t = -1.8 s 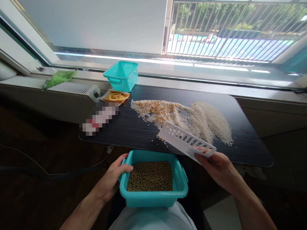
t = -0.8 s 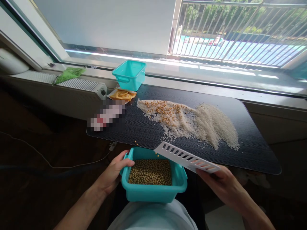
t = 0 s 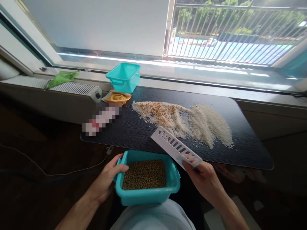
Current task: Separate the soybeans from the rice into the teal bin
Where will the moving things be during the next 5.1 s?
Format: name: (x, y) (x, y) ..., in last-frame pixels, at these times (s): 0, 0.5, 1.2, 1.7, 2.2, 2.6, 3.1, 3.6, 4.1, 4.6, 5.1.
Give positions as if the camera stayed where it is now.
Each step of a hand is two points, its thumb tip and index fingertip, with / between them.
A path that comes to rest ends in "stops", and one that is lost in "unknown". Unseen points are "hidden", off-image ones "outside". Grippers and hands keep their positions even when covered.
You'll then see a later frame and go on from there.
teal bin with soybeans: (147, 178) (158, 180) (160, 181) (161, 182) (161, 181) (161, 181) (159, 180) (159, 179) (151, 177) (157, 178) (160, 179)
white slotted plastic scraper: (176, 148) (203, 134) (201, 144) (197, 145) (193, 140) (191, 139) (190, 141) (189, 145) (171, 163) (190, 143) (198, 133)
left hand: (129, 165)/(128, 153) (142, 165)/(138, 155) (143, 165)/(141, 158) (144, 166)/(142, 157) (143, 166)/(142, 157) (143, 166)/(141, 158) (141, 166)/(139, 158) (142, 165)/(140, 158) (133, 164)/(133, 155) (140, 164)/(137, 158) (143, 165)/(140, 155)
right hand: (182, 162)/(176, 162) (209, 147)/(204, 144) (209, 158)/(203, 154) (207, 159)/(199, 156) (202, 152)/(195, 149) (200, 152)/(193, 148) (201, 154)/(194, 152) (199, 156)/(192, 155) (182, 169)/(174, 170) (199, 155)/(192, 151) (204, 147)/(198, 144)

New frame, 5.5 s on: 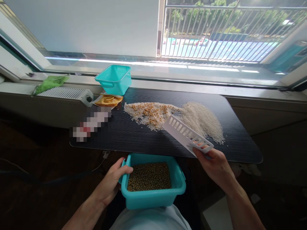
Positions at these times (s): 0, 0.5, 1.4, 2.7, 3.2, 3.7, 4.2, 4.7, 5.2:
white slotted plastic scraper: (188, 135) (180, 143) (185, 132) (179, 148) (181, 131) (175, 134) (178, 137) (171, 137) (169, 139)
right hand: (194, 147)/(189, 145) (190, 154)/(183, 150) (190, 144)/(186, 143) (189, 158)/(182, 155) (187, 144)/(182, 144) (182, 145)/(179, 147) (186, 147)/(181, 150) (180, 148)/(176, 151) (179, 150)/(175, 152)

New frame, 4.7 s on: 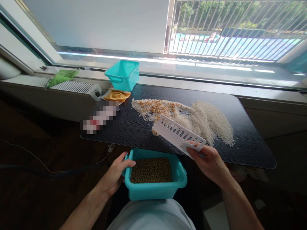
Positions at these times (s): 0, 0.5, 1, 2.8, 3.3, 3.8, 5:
teal bin with soybeans: (155, 174) (154, 174) (154, 173) (149, 170) (141, 169) (120, 168) (157, 174)
white slotted plastic scraper: (178, 135) (176, 137) (180, 139) (176, 143) (149, 150) (119, 158) (192, 136)
left hand: (137, 161)/(135, 155) (137, 161)/(135, 154) (136, 161)/(134, 156) (132, 159)/(129, 154) (124, 158)/(124, 152) (102, 161)/(102, 151) (141, 160)/(137, 155)
right hand: (188, 147)/(184, 150) (187, 149)/(182, 151) (190, 151)/(185, 154) (184, 156)/(179, 156) unknown

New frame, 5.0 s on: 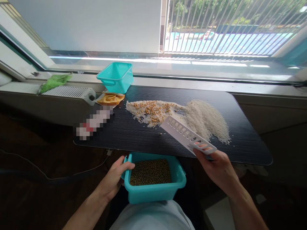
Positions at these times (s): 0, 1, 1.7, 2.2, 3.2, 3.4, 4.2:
teal bin with soybeans: (154, 177) (150, 176) stops
white slotted plastic scraper: (187, 136) (178, 129) (179, 131) (174, 137) (180, 128) (180, 125) (178, 133)
left hand: (136, 163)/(133, 158) (132, 164)/(129, 159) (131, 162)/(129, 157) (131, 163)/(129, 157) (129, 163)/(126, 159) stops
right hand: (195, 148)/(189, 146) (185, 140)/(183, 144) (187, 142)/(182, 141) (184, 146)/(178, 145) (185, 140)/(182, 140) (186, 137)/(183, 136) (187, 142)/(181, 140)

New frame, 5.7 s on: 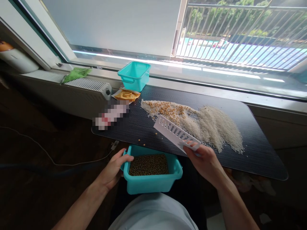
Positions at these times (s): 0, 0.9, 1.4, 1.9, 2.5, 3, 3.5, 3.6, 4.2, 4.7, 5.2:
teal bin with soybeans: (152, 169) (159, 174) (164, 175) (164, 175) (164, 175) (163, 174) (159, 173) (157, 172) (158, 173) stops
white slotted plastic scraper: (176, 135) (187, 137) (205, 131) (206, 136) (200, 142) (202, 144) (173, 149) (174, 163) (209, 136) (209, 135) (204, 137)
left hand: (135, 156)/(133, 151) (144, 160)/(141, 153) (148, 159)/(144, 156) (148, 159)/(143, 156) (147, 159)/(142, 156) (147, 159)/(143, 155) (143, 158)/(139, 154) (142, 158)/(138, 154) (143, 158)/(140, 153) stops
right hand: (184, 147)/(180, 150) (191, 150)/(186, 150) (210, 145)/(205, 143) (212, 149)/(206, 147) (210, 155)/(203, 153) (210, 155)/(203, 153) (187, 156)/(178, 156) (189, 162)/(179, 162) (212, 149)/(207, 148) (211, 149)/(208, 149) (209, 150)/(204, 149)

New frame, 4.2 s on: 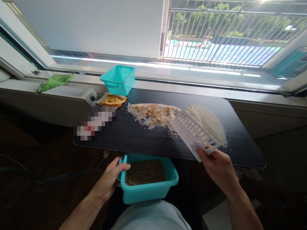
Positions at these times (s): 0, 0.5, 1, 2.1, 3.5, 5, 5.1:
white slotted plastic scraper: (194, 134) (194, 133) (190, 135) (187, 136) (178, 131) (179, 139) (180, 138)
right hand: (197, 147)/(194, 146) (197, 147)/(195, 147) (195, 148)/(191, 147) (195, 149)/(191, 150) (185, 142)/(181, 144) (187, 150)/(183, 154) (188, 151)/(185, 154)

